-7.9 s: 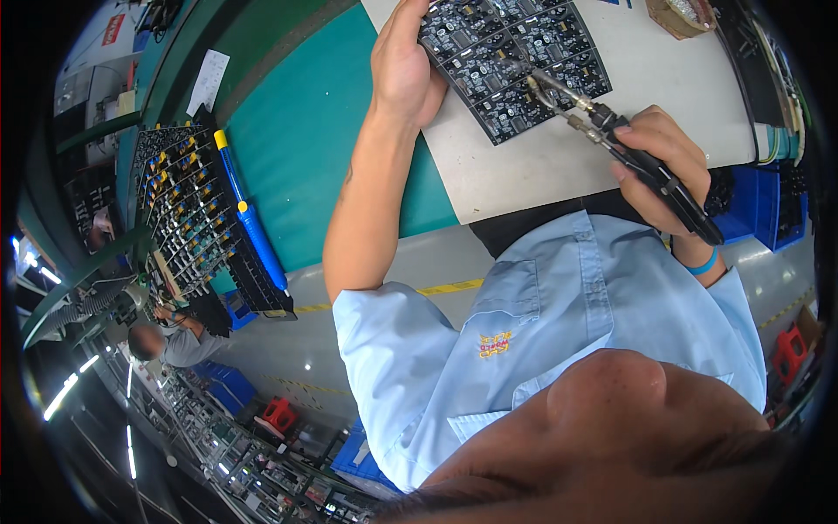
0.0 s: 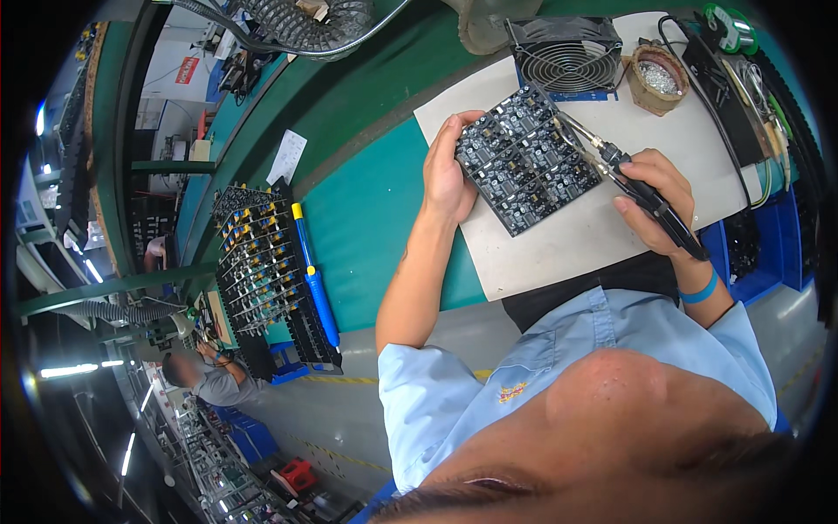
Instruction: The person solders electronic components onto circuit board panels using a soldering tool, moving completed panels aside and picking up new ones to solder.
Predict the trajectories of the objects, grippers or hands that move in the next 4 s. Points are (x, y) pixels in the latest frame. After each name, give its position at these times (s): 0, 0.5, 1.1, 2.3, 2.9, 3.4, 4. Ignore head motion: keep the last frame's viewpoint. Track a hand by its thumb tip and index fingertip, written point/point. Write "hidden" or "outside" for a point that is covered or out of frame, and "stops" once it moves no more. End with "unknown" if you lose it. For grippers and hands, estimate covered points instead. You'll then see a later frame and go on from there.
black-handled soldering iron with feeder: (639, 191) (640, 189) (641, 191) hidden (607, 212) (605, 211) (692, 177)

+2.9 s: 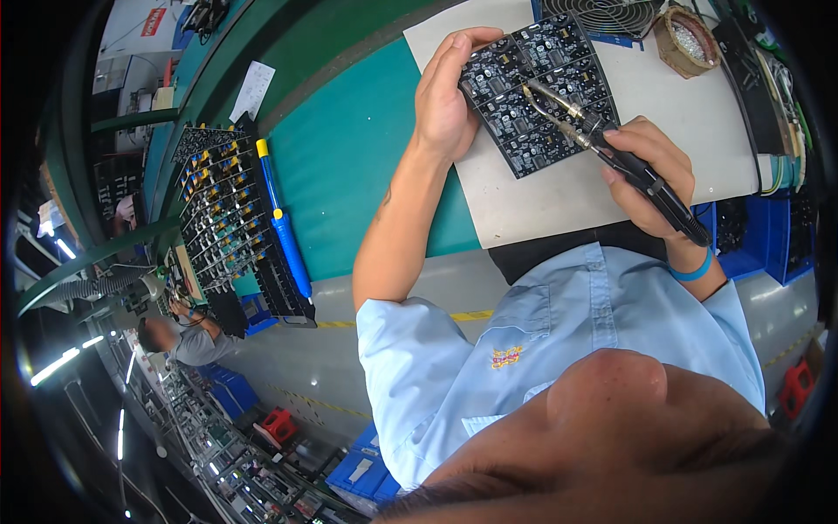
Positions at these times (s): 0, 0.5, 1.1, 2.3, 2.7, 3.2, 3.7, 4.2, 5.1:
black-handled soldering iron with feeder: (628, 166) (627, 165) (719, 151) (629, 167) (651, 168) (737, 146) (630, 162) (626, 160) (716, 148)
right hand: (613, 174)/(603, 137) (611, 174)/(601, 137) (696, 151)/(713, 121) (613, 176)/(600, 140) (637, 177)/(631, 138) (707, 140)/(725, 110) (613, 172)/(604, 135) (612, 171)/(602, 133) (687, 138)/(710, 112)

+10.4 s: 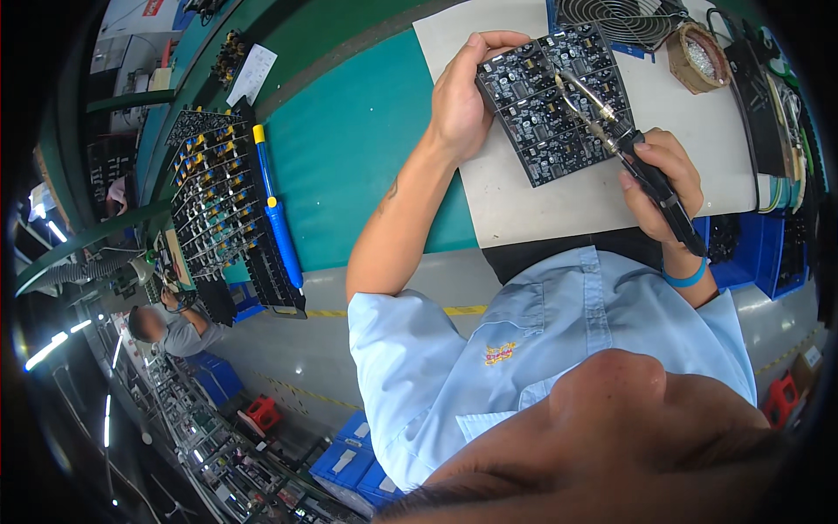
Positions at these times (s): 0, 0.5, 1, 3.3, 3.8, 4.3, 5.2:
black-handled soldering iron with feeder: (642, 168) (639, 169) (638, 167) hidden hidden (635, 173) (670, 154)
left hand: (474, 36)/(524, 37) (473, 37)/(524, 38) (475, 35)/(521, 37) (473, 37)/(519, 41) (473, 37)/(520, 41) (467, 35)/(513, 40) (399, 67)/(467, 64)

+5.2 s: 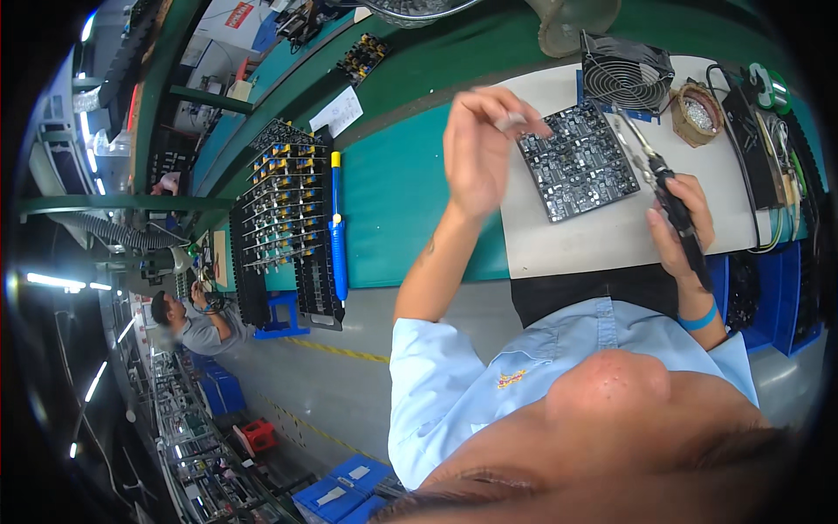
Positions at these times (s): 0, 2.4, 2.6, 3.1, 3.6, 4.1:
black-handled soldering iron with feeder: (669, 196) (698, 210) (698, 213) (694, 216) (697, 217) (688, 218)
circuit board panel with yellow components: (361, 58) (361, 58) (361, 58) (388, 45) (398, 40) (397, 48)
left hand: (467, 118)/(510, 122) (447, 333)/(528, 331) (467, 179)/(524, 186) (399, 60)/(375, 56) (409, 57)/(394, 46) (398, 67)/(388, 50)
right hand: (655, 217)/(668, 185) (678, 221)/(693, 190) (678, 223)/(693, 193) (677, 226)/(690, 198) stops

